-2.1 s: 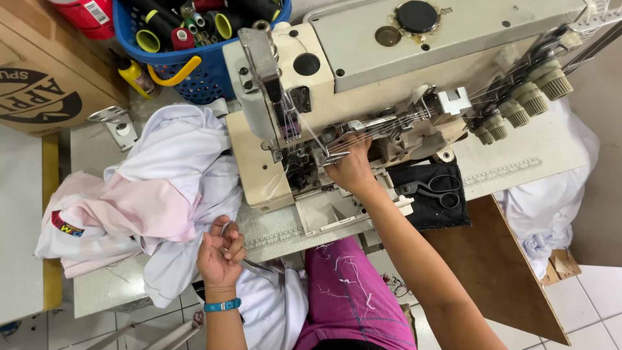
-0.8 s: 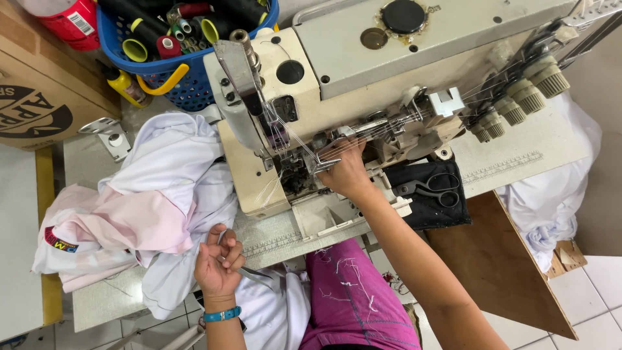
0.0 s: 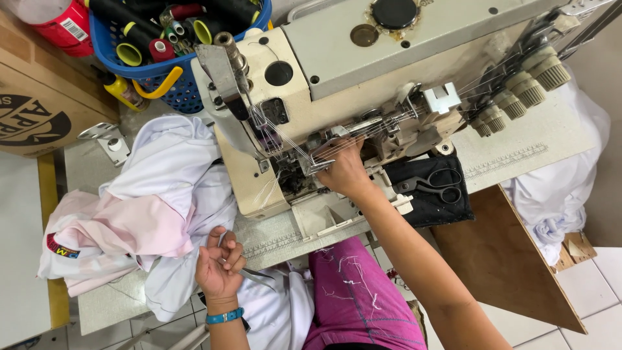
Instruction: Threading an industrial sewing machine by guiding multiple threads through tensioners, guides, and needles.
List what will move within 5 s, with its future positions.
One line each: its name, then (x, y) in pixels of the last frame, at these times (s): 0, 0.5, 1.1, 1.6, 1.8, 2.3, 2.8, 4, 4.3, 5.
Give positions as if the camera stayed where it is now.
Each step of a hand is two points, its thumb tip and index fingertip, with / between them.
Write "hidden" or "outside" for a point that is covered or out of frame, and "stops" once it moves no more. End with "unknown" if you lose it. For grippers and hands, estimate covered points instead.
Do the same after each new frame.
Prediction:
right hand: (317, 172)/(312, 155) (318, 172)/(315, 149) (314, 172)/(332, 176) (314, 164)/(311, 148) (313, 162)/(313, 154) (313, 163)/(315, 155) (316, 172)/(313, 154) (311, 160)/(309, 151) (310, 158)/(312, 161) (308, 160)/(311, 162)

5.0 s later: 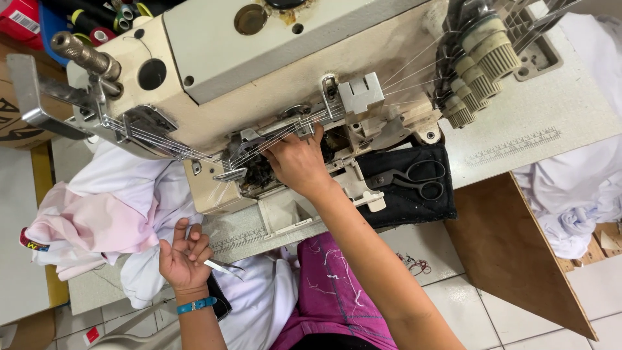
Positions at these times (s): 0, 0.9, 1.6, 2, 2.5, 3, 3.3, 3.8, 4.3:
right hand: (263, 152)/(270, 153) (265, 155)/(282, 161) (264, 157)/(266, 149) (259, 153)/(258, 147) (265, 154)/(257, 150) (266, 157)/(255, 146) (272, 159)/(259, 146) (270, 159)/(257, 142) (257, 153)/(259, 148)

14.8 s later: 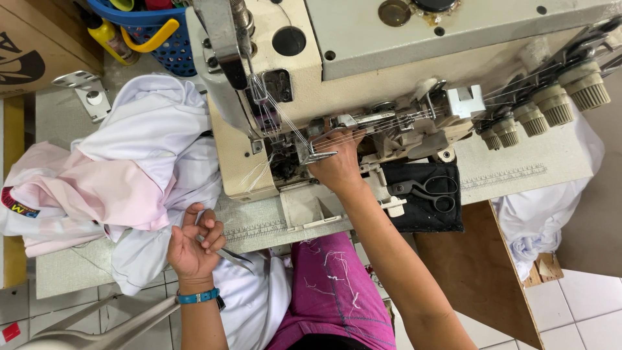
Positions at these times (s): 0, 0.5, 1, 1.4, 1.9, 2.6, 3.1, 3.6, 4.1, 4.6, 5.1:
right hand: (309, 143)/(312, 148) (307, 145)/(309, 145) (301, 144)/(307, 139) (304, 147)/(306, 142) (309, 143)/(307, 142) (305, 145)/(307, 141) (294, 150)/(308, 143) (298, 145)/(299, 143) (322, 143)/(328, 157) (303, 153)/(314, 157) (304, 151)/(318, 166)

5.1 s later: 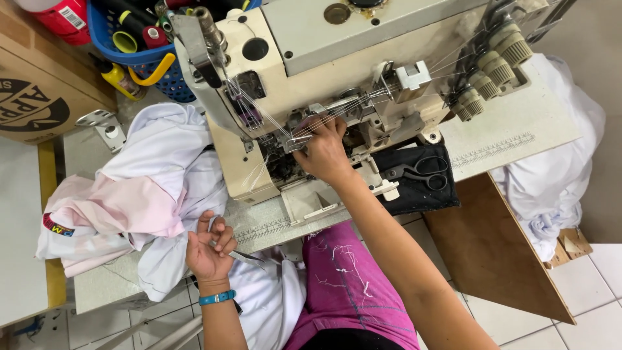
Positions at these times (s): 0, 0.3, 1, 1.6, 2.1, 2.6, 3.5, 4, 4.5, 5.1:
right hand: (295, 146)/(309, 157) (296, 148)/(304, 150) (297, 154)/(308, 154) (296, 153)/(307, 155) (294, 153)/(299, 140) (294, 155)/(297, 130) (293, 156)/(298, 137) (294, 156)/(311, 157) (294, 152)/(305, 145) (286, 147)/(288, 144)

